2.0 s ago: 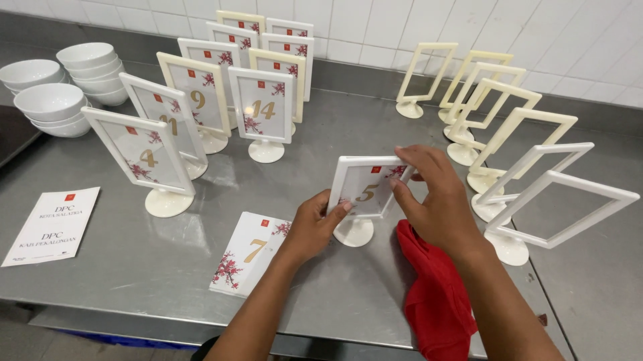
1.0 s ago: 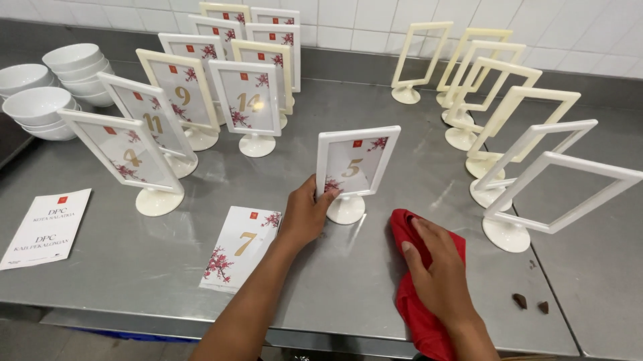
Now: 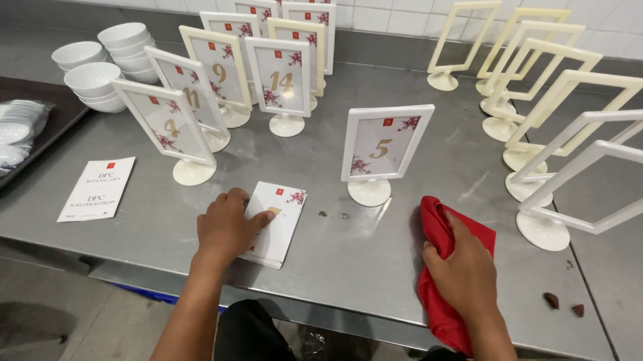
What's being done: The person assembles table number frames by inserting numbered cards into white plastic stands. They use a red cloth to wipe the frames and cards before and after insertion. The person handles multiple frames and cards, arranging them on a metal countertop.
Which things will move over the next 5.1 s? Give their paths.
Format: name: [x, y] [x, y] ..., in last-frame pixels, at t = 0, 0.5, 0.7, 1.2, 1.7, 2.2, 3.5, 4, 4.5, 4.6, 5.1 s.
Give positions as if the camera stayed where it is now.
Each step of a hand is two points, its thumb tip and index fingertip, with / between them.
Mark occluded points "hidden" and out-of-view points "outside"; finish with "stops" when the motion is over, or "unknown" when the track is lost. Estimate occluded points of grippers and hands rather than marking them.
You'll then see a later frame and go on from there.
white stand with number 5 card: [382, 149] [382, 149] [382, 149] [343, 126] [262, 108] [261, 106] [281, 98] stops
empty cream plastic frame stand: [460, 44] [460, 44] [460, 44] [460, 44] [460, 44] [460, 44] [460, 44] [469, 52] [454, 71] [450, 77] [431, 119]
red cloth: [454, 269] [447, 274] [459, 246] [459, 246] [459, 246] [459, 246] [459, 246] [459, 246] [459, 246] [459, 246] [468, 221]
left hand: [271, 212]/[245, 202] [338, 212]/[325, 182] [352, 244]/[344, 215] [341, 197]/[340, 178] [272, 171]/[266, 160] [271, 171]/[265, 159] [448, 131]/[445, 120] [451, 103]/[471, 77] [442, 105]/[445, 104] [435, 114]/[442, 113] [406, 159]/[420, 149]
right hand: [431, 244]/[447, 213] [433, 239]/[441, 222] [403, 242]/[395, 221] [356, 191]/[339, 173] [284, 170]/[274, 156] [284, 172]/[276, 155] [426, 240]/[444, 209] unknown

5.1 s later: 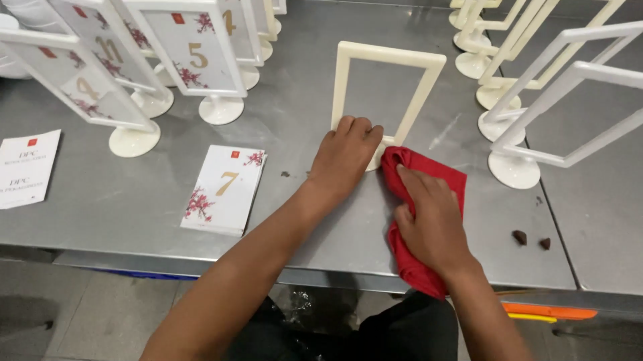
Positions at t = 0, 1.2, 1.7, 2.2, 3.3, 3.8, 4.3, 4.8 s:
empty cream plastic frame stand: [382, 103] [390, 144] [382, 137] [377, 133] [378, 141] [379, 141] stops
red cloth: [427, 214] [403, 231] [398, 225] [401, 224] [417, 237] [416, 234] [413, 240] [410, 236]
left hand: [359, 148]/[373, 136] [357, 171]/[358, 176] [356, 165]/[353, 183] [355, 164]/[354, 168] [352, 163]/[357, 161] [351, 163]/[355, 164] [349, 162]/[358, 165] [348, 161]/[353, 171]
right hand: [405, 207]/[398, 167] [369, 193]/[375, 177] [368, 190]/[366, 179] [379, 184]/[377, 170] [385, 210]/[370, 197] [384, 204]/[368, 189] [380, 217]/[364, 204] [380, 207]/[368, 197]

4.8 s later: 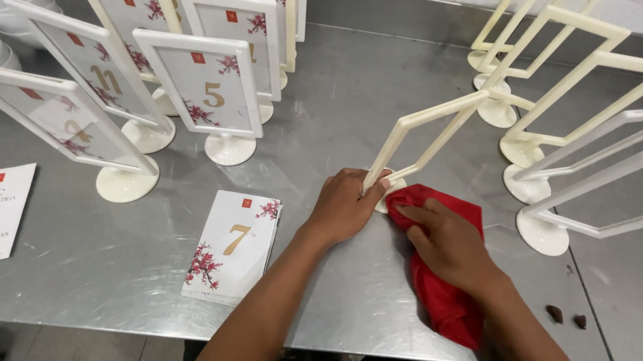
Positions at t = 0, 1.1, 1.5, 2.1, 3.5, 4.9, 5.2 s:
red cloth: [444, 263] [438, 251] [419, 261] [423, 267] [437, 262] [414, 260] [421, 265]
left hand: [385, 180]/[386, 188] [386, 182]/[382, 188] [390, 182]/[387, 177] [389, 186]/[385, 179] [389, 182]/[392, 173] stops
right hand: [411, 227]/[397, 214] [404, 214]/[395, 200] [384, 222]/[370, 212] [382, 234]/[369, 222] [405, 219]/[391, 200] [406, 213]/[405, 190] [391, 223]/[387, 199]

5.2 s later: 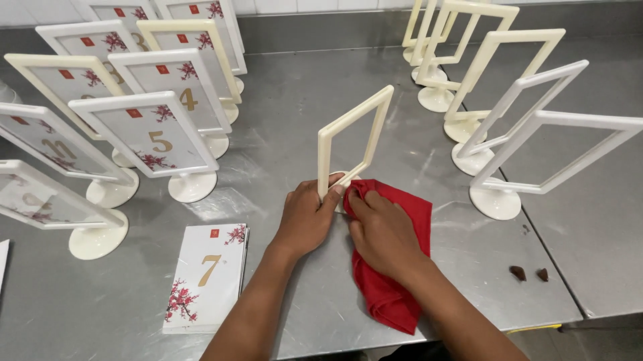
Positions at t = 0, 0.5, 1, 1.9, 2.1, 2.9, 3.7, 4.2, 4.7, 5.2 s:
empty cream plastic frame stand: [353, 149] [348, 160] [332, 161] stops
red cloth: [392, 255] [402, 244] [388, 268] [394, 240] [400, 244] [383, 256] [395, 256] [384, 263] [380, 266] [378, 265]
left hand: [342, 183]/[347, 172] [340, 184]/[339, 181] [325, 178]/[320, 164] [332, 179]/[334, 176] [333, 182]/[337, 179] [332, 179]/[338, 173] [330, 180]/[338, 174] [329, 181]/[337, 177] stops
right hand: [356, 221]/[350, 199] [389, 200]/[380, 169] [360, 238]/[339, 218] [354, 216]/[341, 209] [360, 216]/[346, 209] [339, 239]/[332, 236] [362, 214]/[352, 198] [343, 234]/[340, 215] [340, 235]/[334, 212] [340, 231]/[334, 210]

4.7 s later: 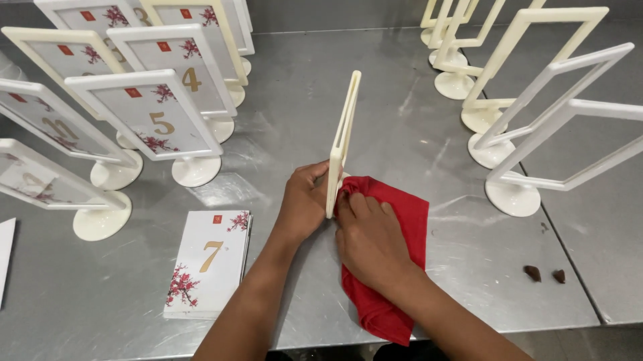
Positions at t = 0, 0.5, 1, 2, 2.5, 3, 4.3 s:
empty cream plastic frame stand: [343, 150] [341, 148] [341, 149] [339, 150] [339, 147] [336, 154] [329, 154]
red cloth: [387, 259] [384, 257] [384, 255] [382, 260] [380, 248] [379, 249] [383, 245]
right hand: [346, 225]/[341, 201] [347, 221]/[342, 198] [350, 218]/[341, 194] [347, 219]/[339, 196] [346, 207]/[337, 188] stops

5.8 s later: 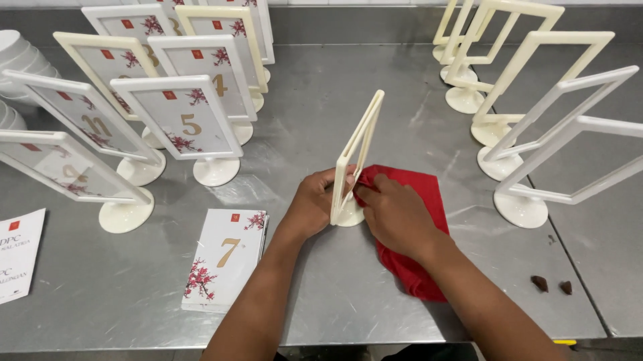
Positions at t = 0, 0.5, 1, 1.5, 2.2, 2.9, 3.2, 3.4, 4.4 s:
empty cream plastic frame stand: [356, 160] [355, 160] [349, 158] [352, 155] [351, 154] [353, 158] [373, 156] stops
red cloth: [408, 231] [412, 261] [418, 254] [387, 253] [393, 284] [372, 280] [399, 253] [405, 249] [413, 253]
left hand: [358, 177]/[361, 172] [353, 178]/[356, 164] [340, 176]/[327, 144] [344, 176]/[332, 149] [341, 176]/[330, 155] [354, 181]/[317, 164] [366, 181]/[340, 183] [365, 178]/[358, 179] [362, 181]/[361, 187]
right hand: [370, 209]/[357, 196] [373, 236]/[357, 224] [388, 224]/[375, 200] [378, 222]/[383, 189] [377, 246]/[373, 227] [360, 234]/[362, 232] [386, 213]/[387, 205] [386, 213]/[383, 206] [384, 218]/[373, 202]

